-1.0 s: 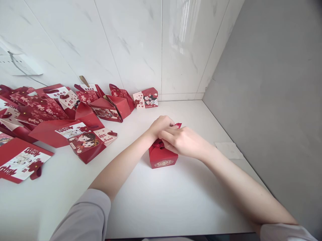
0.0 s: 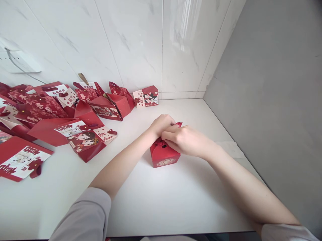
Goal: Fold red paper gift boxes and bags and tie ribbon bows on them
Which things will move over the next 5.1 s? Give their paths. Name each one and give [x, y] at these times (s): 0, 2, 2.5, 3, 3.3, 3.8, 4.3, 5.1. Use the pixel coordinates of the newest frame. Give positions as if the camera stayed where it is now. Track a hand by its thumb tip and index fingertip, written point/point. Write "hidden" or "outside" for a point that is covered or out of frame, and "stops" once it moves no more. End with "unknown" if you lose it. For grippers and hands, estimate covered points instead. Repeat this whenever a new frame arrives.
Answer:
small red gift box with gold emblem: [165, 153] [163, 151] [160, 153] [168, 144] [171, 145] [171, 145] [174, 144] [179, 149]
red satin ribbon: [177, 126] hidden [155, 102] [160, 104] [172, 122] [193, 118] [218, 116] [219, 116]
right hand: [170, 138]/[172, 144] [171, 160]/[165, 139] [166, 166]/[165, 146] [170, 155]/[166, 131] [184, 119]/[172, 109] [211, 98]/[202, 104] [241, 95]/[225, 107] [241, 80]/[232, 93]

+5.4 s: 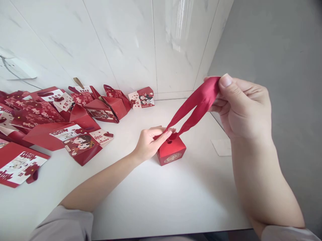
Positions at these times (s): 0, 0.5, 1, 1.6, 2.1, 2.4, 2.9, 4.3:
small red gift box with gold emblem: [171, 149] [170, 148] [170, 147] [171, 141] [170, 141] [166, 147] [172, 150] [170, 149]
red satin ribbon: [194, 109] [177, 133] [172, 141] [172, 135] [173, 137] [168, 141] stops
left hand: [171, 133]/[175, 138] [163, 136]/[169, 132] [156, 140]/[163, 135] [131, 127]/[133, 125] [158, 133]/[160, 127] [156, 141]/[154, 139] [154, 157]/[160, 157] [151, 144]/[152, 149]
right hand: [222, 75]/[209, 90] [219, 81]/[215, 96] [196, 123]/[206, 131] [193, 132]/[203, 136] [185, 143]/[184, 139] [183, 142]/[176, 136] [177, 135]/[191, 141] [177, 141]/[183, 145]

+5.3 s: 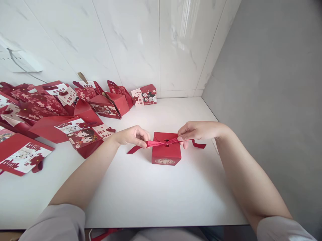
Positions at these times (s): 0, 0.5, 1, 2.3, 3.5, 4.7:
small red gift box with gold emblem: [166, 149] [166, 153] [168, 158] [158, 147] [154, 145] [156, 146]
red satin ribbon: [166, 143] [166, 145] [170, 147] [159, 135] stops
left hand: [147, 147]/[146, 147] [150, 152]/[151, 154] [159, 175]/[159, 177] [158, 131]/[159, 131] [156, 131]/[158, 129] [156, 134]/[157, 131]
right hand: [179, 140]/[183, 146] [178, 143]/[183, 148] [176, 144]/[182, 150] [167, 128]/[163, 131] [172, 136]/[174, 144] [171, 135]/[171, 137]

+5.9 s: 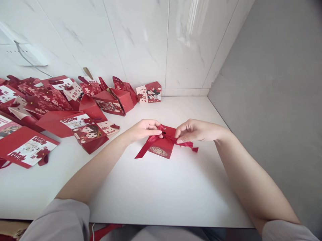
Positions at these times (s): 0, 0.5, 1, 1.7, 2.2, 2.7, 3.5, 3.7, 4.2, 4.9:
right hand: [178, 142]/[178, 144] [168, 131]/[163, 132] [178, 126]/[177, 134] [173, 139]/[175, 138] [175, 135]/[169, 140] [177, 133]/[171, 139] [178, 128]/[177, 134] [178, 127]/[174, 131] [174, 130]/[178, 138] [170, 131]/[166, 132]

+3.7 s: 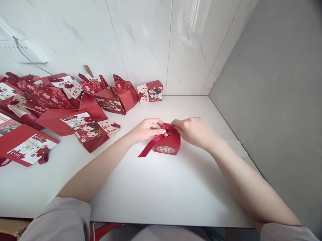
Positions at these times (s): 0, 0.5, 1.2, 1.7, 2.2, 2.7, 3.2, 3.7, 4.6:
left hand: [168, 131]/[167, 130] [168, 131]/[166, 130] [168, 134]/[169, 130] [169, 134]/[170, 133] [169, 133]/[170, 136] [169, 133]/[170, 134] [169, 131]/[165, 131] [169, 128]/[164, 130] [167, 136]/[169, 133]
right hand: [180, 126]/[176, 130] [177, 129]/[180, 138] [172, 130]/[168, 131] [169, 132]/[163, 134] [170, 136]/[172, 134] [171, 135]/[170, 131] [172, 131]/[175, 132] [171, 133]/[173, 133] [174, 136]/[173, 134]

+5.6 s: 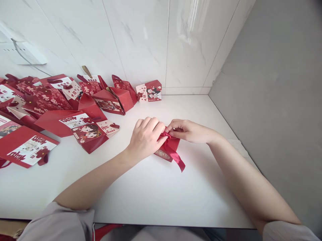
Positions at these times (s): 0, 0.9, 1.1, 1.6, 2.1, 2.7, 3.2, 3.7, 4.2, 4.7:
left hand: [165, 133]/[160, 134] [163, 139]/[158, 142] [160, 140]/[156, 142] [158, 140]/[153, 142] [162, 142]/[162, 140] [162, 147]/[146, 151] [166, 136]/[166, 130] [163, 143]/[161, 137] [164, 147]/[157, 140] [166, 148]/[162, 140]
right hand: [172, 134]/[166, 136] [178, 136]/[178, 137] [182, 136]/[182, 138] [189, 134]/[190, 137] [172, 138]/[170, 140] [172, 138]/[176, 140] [181, 135]/[189, 139] [175, 137]/[177, 133] [175, 140]/[184, 143] [176, 143]/[185, 145]

